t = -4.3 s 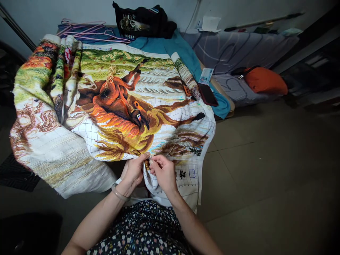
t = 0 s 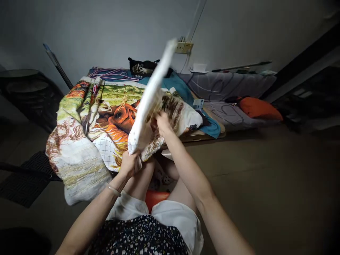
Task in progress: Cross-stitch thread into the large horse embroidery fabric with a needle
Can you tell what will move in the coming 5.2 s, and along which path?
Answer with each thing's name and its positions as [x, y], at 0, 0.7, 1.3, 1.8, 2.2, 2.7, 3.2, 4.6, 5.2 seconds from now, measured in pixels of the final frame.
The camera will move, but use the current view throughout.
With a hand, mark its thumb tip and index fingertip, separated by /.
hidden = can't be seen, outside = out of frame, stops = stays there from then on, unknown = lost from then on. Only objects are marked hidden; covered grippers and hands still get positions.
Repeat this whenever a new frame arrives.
right hand: [151, 120]/[152, 120] [149, 160]/[147, 160] [146, 158]/[144, 159] [146, 157]/[144, 158] stops

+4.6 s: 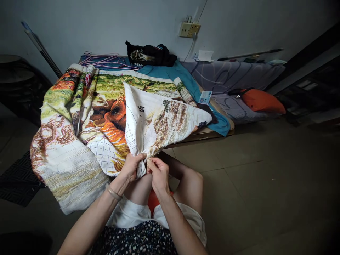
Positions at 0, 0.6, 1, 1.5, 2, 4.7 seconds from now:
large horse embroidery fabric: [119, 129] [119, 129] [119, 129] [119, 131] [120, 130] [127, 136]
left hand: [147, 154]/[145, 150] [148, 154]/[146, 152] [148, 156]/[145, 150] [148, 156]/[145, 150] [148, 157]/[146, 151] [164, 189]/[168, 187]
right hand: [148, 159]/[147, 161] [148, 159]/[147, 160] [150, 160]/[154, 156] [150, 164]/[152, 159] [153, 159]/[152, 154] unknown

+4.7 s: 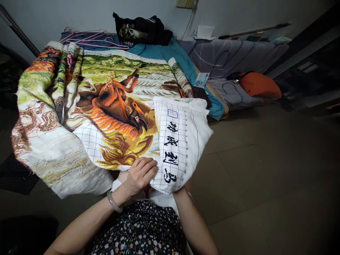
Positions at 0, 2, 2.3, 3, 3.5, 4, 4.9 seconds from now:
large horse embroidery fabric: [116, 122] [116, 123] [116, 123] [115, 123] [122, 125] [121, 124] [119, 119]
left hand: [155, 171]/[159, 169] [152, 170]/[156, 171] [156, 177]/[163, 170] [145, 163]/[146, 160] [151, 160]/[149, 156] [151, 157]/[148, 156] [152, 154]/[150, 151]

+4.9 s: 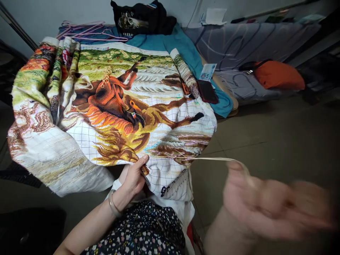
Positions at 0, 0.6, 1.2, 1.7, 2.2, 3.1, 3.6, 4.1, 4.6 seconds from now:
needle with pale thread: [234, 161] [152, 159] [152, 158] [150, 161] [149, 161] [163, 145] [162, 156] [152, 157] [151, 153]
right hand: [298, 194]/[260, 185] [155, 161]/[149, 158] [156, 160]/[149, 160] [150, 163]/[150, 167] [151, 162]/[148, 166] [174, 141]/[172, 143] [165, 157]/[163, 157] [155, 161]/[149, 158] [155, 161]/[150, 154]

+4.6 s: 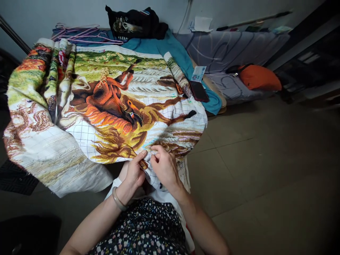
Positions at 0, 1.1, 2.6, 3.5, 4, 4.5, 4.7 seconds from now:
needle with pale thread: [150, 149] [149, 156] [151, 151] [156, 153] [151, 152] stops
right hand: [155, 155]/[149, 150] [151, 157]/[148, 160] [150, 153]/[150, 151] [160, 153]/[158, 154] [155, 154]/[149, 154] [154, 155]/[149, 157] [153, 156]/[150, 158]

